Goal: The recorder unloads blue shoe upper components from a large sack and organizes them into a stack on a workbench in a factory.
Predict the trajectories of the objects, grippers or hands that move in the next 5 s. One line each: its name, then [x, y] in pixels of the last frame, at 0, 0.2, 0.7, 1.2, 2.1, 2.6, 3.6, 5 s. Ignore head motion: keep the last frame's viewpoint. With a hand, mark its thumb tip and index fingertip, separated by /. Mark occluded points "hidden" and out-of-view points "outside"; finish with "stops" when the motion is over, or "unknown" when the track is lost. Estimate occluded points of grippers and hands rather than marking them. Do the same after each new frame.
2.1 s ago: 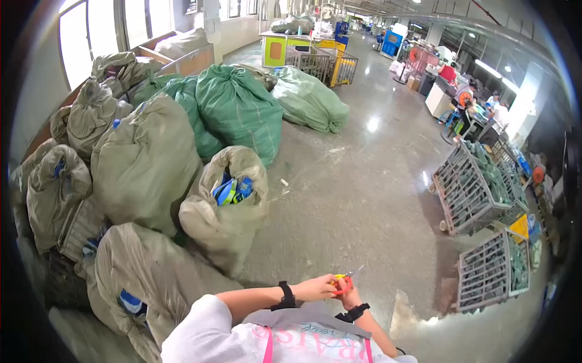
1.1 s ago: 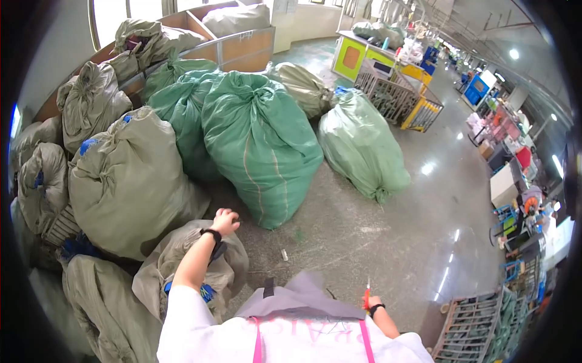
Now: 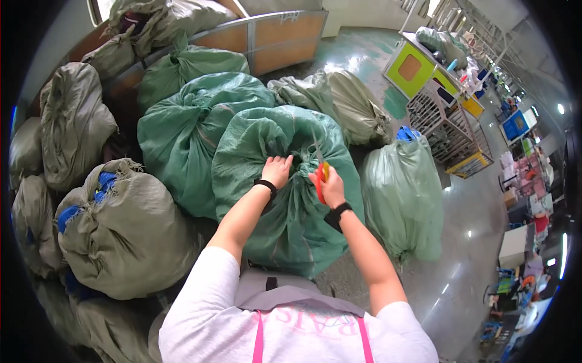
red and yellow scissors: [321, 172] [314, 171] [357, 219] [358, 234] [334, 205] [340, 195] [334, 193] [330, 195]
left hand: [284, 171]/[289, 158] [271, 192]/[272, 190] [290, 200]/[292, 190] [328, 198]/[325, 192] [316, 197]/[322, 183] [320, 192]/[320, 184] [321, 192]/[320, 188] [322, 192]/[319, 192]
right hand: [309, 174]/[322, 171] [303, 175]/[320, 172] [342, 217]/[349, 219] [343, 235]/[349, 233] [320, 203]/[329, 203] [330, 199]/[340, 193] [329, 198]/[336, 191] [320, 202]/[330, 196]

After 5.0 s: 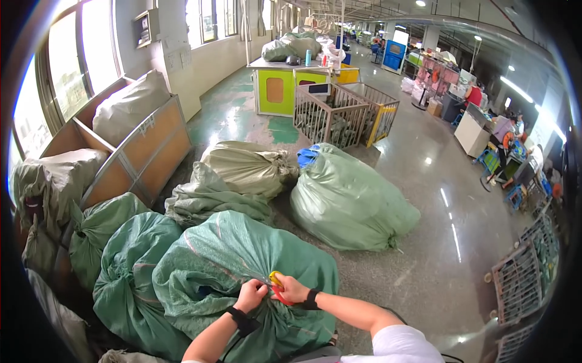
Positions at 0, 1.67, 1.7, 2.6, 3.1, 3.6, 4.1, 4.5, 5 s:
red and yellow scissors: [274, 284] [296, 281] [296, 283] [316, 295] [350, 287] [265, 334] hidden hidden hidden
large green woven sack: [246, 281] [238, 287] [238, 289] [236, 291] [249, 312] [244, 333] [218, 330] [212, 330] [230, 312]
left hand: [266, 287]/[265, 287] [268, 295]/[262, 290] [267, 295]/[262, 290] [255, 304]/[261, 303] outside outside outside outside outside
right hand: [271, 297]/[275, 284] [282, 294]/[289, 287] [282, 295]/[290, 288] [309, 290]/[303, 290] [344, 285]/[342, 292] [262, 338]/[275, 330] outside unknown

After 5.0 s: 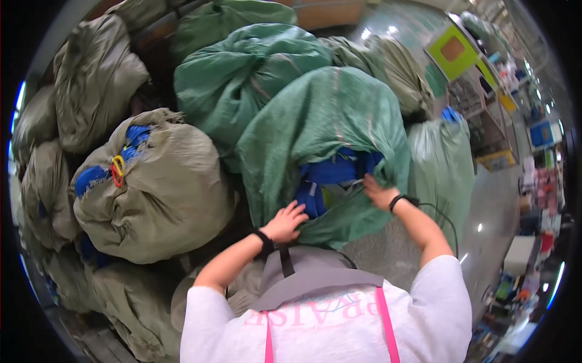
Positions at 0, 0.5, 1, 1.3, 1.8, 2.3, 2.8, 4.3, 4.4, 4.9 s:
large green woven sack: [323, 154] [363, 168] [341, 159] [344, 178] [339, 179] [350, 178] [336, 147] [357, 196] stops
bundle of blue shoe uppers: hidden hidden hidden hidden hidden hidden [312, 156] [454, 332] [451, 339] outside
bundle of blue shoe uppers: hidden hidden hidden hidden hidden hidden hidden [360, 167] [382, 164] [464, 327]
left hand: [296, 233]/[307, 217] [318, 171]/[318, 145] [312, 237]/[315, 221] [335, 282]/[336, 275] [254, 194]/[249, 184] [263, 125]/[276, 120] [262, 105]/[260, 87] [355, 174]/[353, 167] [380, 184]/[373, 176] [509, 302]/[511, 286]
right hand: [374, 200]/[365, 190] [443, 184]/[439, 177] [398, 215]/[394, 201] [341, 261]/[332, 250] [362, 261]/[371, 246] [353, 235]/[356, 212] [318, 139]/[316, 121] [469, 297]/[472, 290] [467, 309]/[470, 303] outside

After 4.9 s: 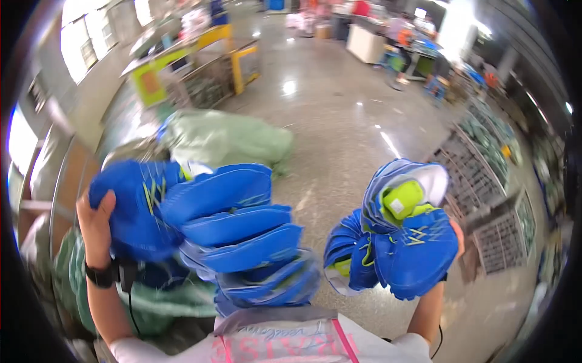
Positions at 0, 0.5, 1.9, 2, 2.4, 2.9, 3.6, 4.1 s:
bundle of blue shoe uppers: [396, 238] [418, 271] [424, 78] [427, 77] [435, 77] [447, 78] [463, 86] [473, 92]
bundle of blue shoe uppers: [214, 227] [281, 174] [398, 67] [402, 66] [415, 64] [435, 63] [459, 73] [471, 80]
left hand: [112, 191]/[113, 182] [270, 156]/[266, 153] [401, 70]/[399, 69] [405, 69]/[402, 69] [415, 66]/[414, 65] [437, 65]/[436, 65] [459, 75]/[459, 74] [470, 81]/[470, 81]
right hand: [451, 233]/[452, 223] [450, 273]/[447, 270] [432, 81]/[430, 79] [434, 80]/[433, 78] [441, 79]/[439, 78] [453, 80]/[452, 79] [465, 87]/[465, 86] [477, 94]/[476, 94]

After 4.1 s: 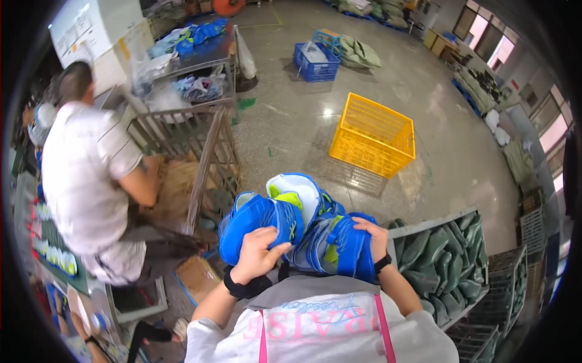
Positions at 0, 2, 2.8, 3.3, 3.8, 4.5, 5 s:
bundle of blue shoe uppers: [338, 243] [261, 23] [212, 19] [200, 34] [193, 40] stops
bundle of blue shoe uppers: [271, 218] outside [201, 33] [202, 40] [208, 45] [206, 49] [214, 52]
left hand: [289, 247]/[280, 242] outside [192, 15]/[189, 18] [194, 35]/[191, 37] [190, 48]/[181, 46] [202, 34]/[194, 42] [237, 34]/[223, 40]
right hand: [361, 230]/[356, 228] [295, 62]/[292, 62] [232, 38]/[227, 38] [222, 41]/[215, 44] [219, 41]/[212, 45] [214, 35]/[212, 45] [218, 52]/[217, 59]

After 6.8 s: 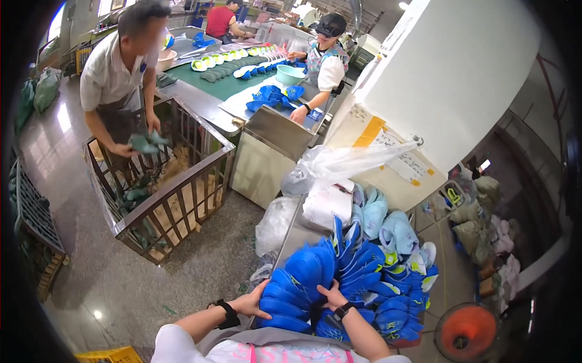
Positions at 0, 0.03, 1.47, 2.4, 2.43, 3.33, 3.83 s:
bundle of blue shoe uppers: [359, 268] [359, 268] [359, 268] [359, 268] [359, 268] [364, 294] [368, 292]
left hand: [272, 320]/[269, 281] [272, 319]/[269, 280] [290, 268]/[294, 270] [269, 241]/[271, 237] [274, 235]/[276, 230] [323, 275]/[320, 272] [331, 278]/[325, 276]
right hand: [316, 286]/[331, 279] [316, 287]/[332, 280] [325, 273]/[317, 269] [328, 278]/[326, 264] [333, 276]/[331, 261] [335, 284]/[339, 281] [343, 276]/[343, 275]

